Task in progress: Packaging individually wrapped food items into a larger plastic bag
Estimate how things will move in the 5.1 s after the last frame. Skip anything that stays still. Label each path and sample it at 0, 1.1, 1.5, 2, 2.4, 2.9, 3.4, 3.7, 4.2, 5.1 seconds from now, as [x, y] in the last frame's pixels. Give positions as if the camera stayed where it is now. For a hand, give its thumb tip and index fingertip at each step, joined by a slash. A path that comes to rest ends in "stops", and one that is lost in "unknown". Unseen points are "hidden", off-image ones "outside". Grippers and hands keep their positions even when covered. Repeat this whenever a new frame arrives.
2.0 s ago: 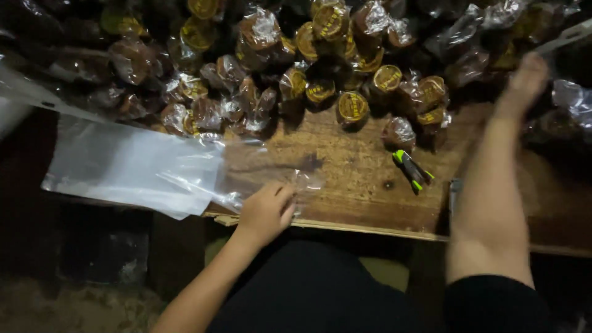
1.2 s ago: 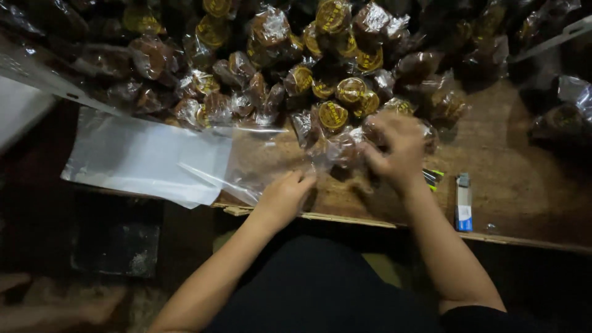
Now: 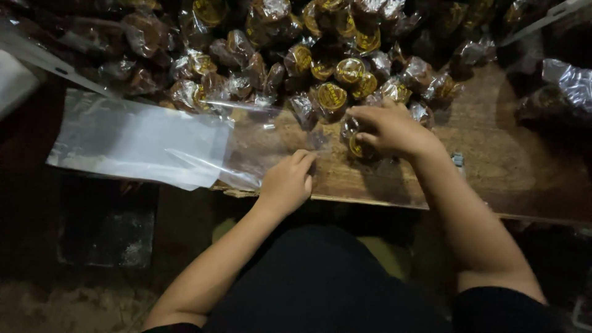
clear plastic bag: [259, 146] [263, 144] [278, 148] [283, 153] [269, 153] [275, 155] [272, 154] [272, 154] [279, 155] [306, 153]
wrapped round brown sweet: [361, 142] [350, 186] [324, 159] hidden hidden hidden hidden hidden hidden hidden
wrapped round brown sweet: [403, 173] [403, 173] [403, 173] [404, 167] [387, 148] [338, 167] [319, 165] [308, 164] [290, 163] [287, 168]
wrapped round brown sweet: hidden [370, 124] [370, 124] [370, 124] [370, 124] [370, 124] [363, 119] [345, 128] [313, 146] [298, 147]
wrapped round brown sweet: [420, 115] [420, 115] [420, 115] [420, 115] [420, 115] [420, 115] [420, 115] [416, 111] [385, 134] [323, 168]
left hand: [306, 178]/[314, 160] [307, 184]/[320, 156] [322, 197]/[343, 160] [331, 184]/[343, 157] [314, 171]/[319, 152] [322, 178]/[331, 144] [332, 150]/[349, 119] [325, 161]/[318, 136] [351, 181]/[356, 175] [368, 225]/[390, 215]
right hand: [358, 136]/[346, 116] [342, 195]/[339, 173] [325, 167]/[326, 154] [400, 176]/[405, 159] [382, 160]/[383, 128] [328, 159]/[327, 150] [358, 138]/[360, 110] [412, 112]/[424, 101] [381, 148]/[382, 122] [309, 167]/[319, 155]

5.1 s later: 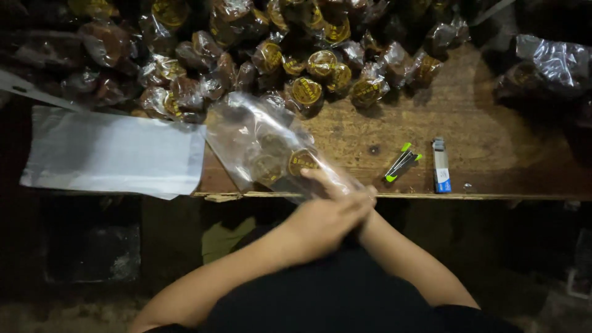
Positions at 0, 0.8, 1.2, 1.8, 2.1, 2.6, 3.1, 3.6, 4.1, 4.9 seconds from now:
clear plastic bag: [282, 151] [293, 142] [296, 140] [301, 140] [302, 139] [298, 140] [300, 142] [287, 138] [272, 141] [273, 147]
wrapped round brown sweet: [265, 168] [288, 153] hidden hidden hidden hidden hidden hidden [235, 140] [237, 141]
wrapped round brown sweet: [274, 145] [297, 129] [299, 130] [301, 131] [302, 132] hidden hidden hidden [251, 116] [254, 115]
wrapped round brown sweet: [303, 164] [321, 155] [323, 166] [320, 162] [319, 160] hidden hidden hidden [267, 147] [268, 152]
wrapped round brown sweet: [367, 92] [367, 92] [367, 92] [367, 92] [367, 92] [367, 92] [367, 92] [365, 91] [371, 78] [371, 78]
wrapped round brown sweet: [424, 70] [424, 70] [424, 70] [424, 70] [424, 70] [424, 70] [424, 70] [424, 70] [406, 55] [343, 190]
left hand: [349, 219]/[370, 206] [300, 165]/[288, 119] [313, 149]/[303, 119] [316, 149]/[298, 114] [314, 157]/[291, 117] [312, 157]/[307, 124] [311, 160]/[316, 129] [308, 172]/[310, 123] [316, 164]/[310, 163] [310, 185]/[328, 157]
right hand: [288, 165]/[298, 151] [325, 161]/[326, 140] [318, 185]/[325, 155] [310, 177]/[315, 164] [308, 178]/[313, 149] [317, 179]/[317, 160] [308, 176]/[311, 168] [355, 95]/[376, 97] [402, 55]/[404, 55] [340, 183]/[325, 168]

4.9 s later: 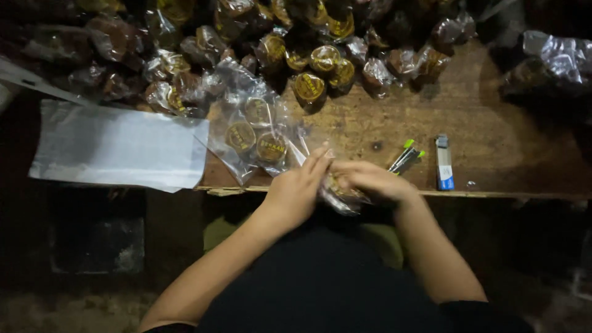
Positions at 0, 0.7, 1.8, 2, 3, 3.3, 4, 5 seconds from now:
clear plastic bag: [276, 143] [278, 137] [268, 140] [267, 136] [275, 137] [273, 137] [283, 133] [292, 132]
wrapped round brown sweet: [344, 187] [310, 155] [294, 160] hidden hidden hidden hidden hidden
wrapped round brown sweet: [308, 89] [308, 89] [298, 91] [303, 103] [334, 154] [321, 140] [304, 143] [308, 118]
left hand: [312, 182]/[330, 155] [270, 163]/[290, 124] [311, 166]/[295, 120] [309, 165]/[296, 120] [315, 159]/[306, 149] [310, 162]/[306, 139] [274, 147]/[290, 98] [297, 162]/[311, 125]
right hand: [342, 180]/[327, 166] [302, 162]/[304, 142] [292, 107]/[303, 70] [304, 126]/[308, 86] [331, 158]/[317, 143] [317, 145]/[315, 128] [323, 132]/[331, 121] [317, 171]/[314, 173]

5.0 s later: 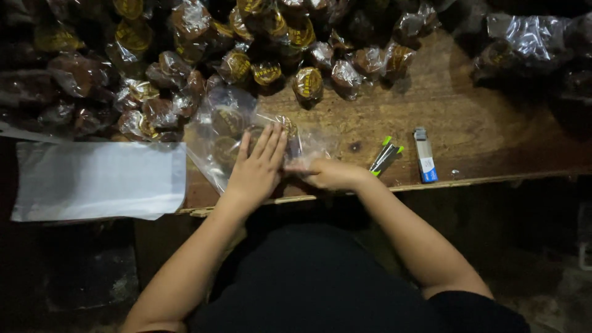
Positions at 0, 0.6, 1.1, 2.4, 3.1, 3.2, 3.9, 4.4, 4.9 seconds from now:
clear plastic bag: [268, 143] [260, 143] [270, 147] [297, 161] [303, 156] [317, 143] [310, 137] [304, 143] [303, 147]
clear plastic bag: [205, 165] [191, 181] [170, 190] stops
wrapped round brown sweet: [227, 150] [224, 150] [225, 148] hidden hidden hidden hidden hidden [259, 162]
wrapped round brown sweet: [227, 120] [226, 121] [228, 119] hidden hidden hidden hidden [258, 129] [260, 131]
wrapped round brown sweet: hidden [271, 158] hidden hidden hidden hidden [316, 149] [325, 152] [325, 152]
wrapped round brown sweet: [282, 128] [281, 128] hidden hidden hidden hidden hidden [327, 125] hidden
left hand: [278, 173]/[285, 134] [169, 168]/[135, 130] [286, 150]/[282, 121] [259, 150]/[270, 139] [283, 125]/[266, 122] [300, 151]/[288, 140] [297, 179]/[299, 103] [310, 178]/[306, 121] [319, 175]/[312, 124]
right hand: [299, 179]/[297, 180] [312, 158]/[293, 138] [315, 132]/[307, 127] [360, 187]/[355, 176] [319, 146]/[320, 149] [341, 121]/[340, 123] [347, 142]/[356, 141] [346, 120]/[346, 112] [322, 136]/[312, 116]

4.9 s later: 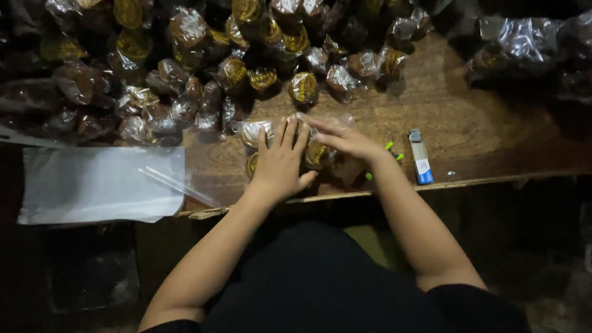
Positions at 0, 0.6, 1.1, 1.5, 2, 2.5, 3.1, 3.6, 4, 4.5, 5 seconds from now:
green and black stapler: [385, 160] [385, 160] [385, 160] [385, 160] [385, 160] [385, 160] [385, 160] [385, 160] [382, 165] [356, 194] [333, 180]
clear plastic bag: [296, 150] [289, 153] [290, 152] [292, 152] [292, 167] [295, 170] [299, 171] [299, 177] [304, 172] [312, 172] [304, 176]
left hand: [314, 177]/[305, 127] [314, 177]/[303, 131] [311, 178]/[308, 138] [304, 188]/[319, 145] [273, 165]/[287, 151] [291, 170]/[295, 160] [299, 184]/[294, 180] [301, 189]/[291, 182] [300, 187]/[308, 161] [310, 183]/[319, 169] [312, 190]/[309, 151]
right hand: [314, 138]/[304, 119] [313, 154]/[310, 130] [316, 157]/[316, 153] [330, 200]/[315, 172] [353, 238]/[354, 229] [300, 180]/[301, 176] [304, 184]/[305, 177] [308, 189]/[312, 190] [384, 177]/[381, 157] [357, 186]/[357, 195] [320, 163]/[334, 172]

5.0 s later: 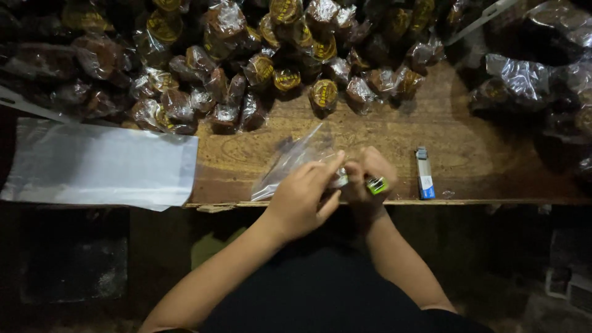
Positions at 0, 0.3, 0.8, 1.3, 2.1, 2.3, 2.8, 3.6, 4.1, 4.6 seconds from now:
green and black stapler: [366, 183] [360, 188] [412, 145] [411, 153] stops
clear plastic bag: [331, 178] [331, 177] [322, 154] [446, 163] hidden hidden hidden hidden hidden hidden
clear plastic bag: [294, 162] [294, 162] [294, 162] [311, 161] [390, 155] [385, 145] [217, 152] [102, 110] [37, 126] [254, 140]
wrapped round brown sweet: [360, 93] [360, 93] [360, 93] [360, 93] [360, 93] [360, 93] [360, 93] [348, 113] [340, 126] [324, 188]
left hand: [335, 192]/[342, 154] [343, 183]/[347, 160] [321, 179]/[307, 140] [312, 169]/[301, 140] [305, 211]/[309, 201] [293, 164]/[288, 143] [135, 163]/[128, 142] [11, 197]/outside [48, 152]/[4, 133] [298, 182]/[310, 151]
right hand: [349, 166]/[356, 177] [364, 190]/[344, 185] [396, 141]/[411, 140] [479, 159]/[476, 146] [421, 140]/[406, 163] [431, 139]/[408, 158] [442, 64]/[443, 60] [321, 97]/[335, 76] [342, 136]/[346, 115] [319, 178]/[304, 172]

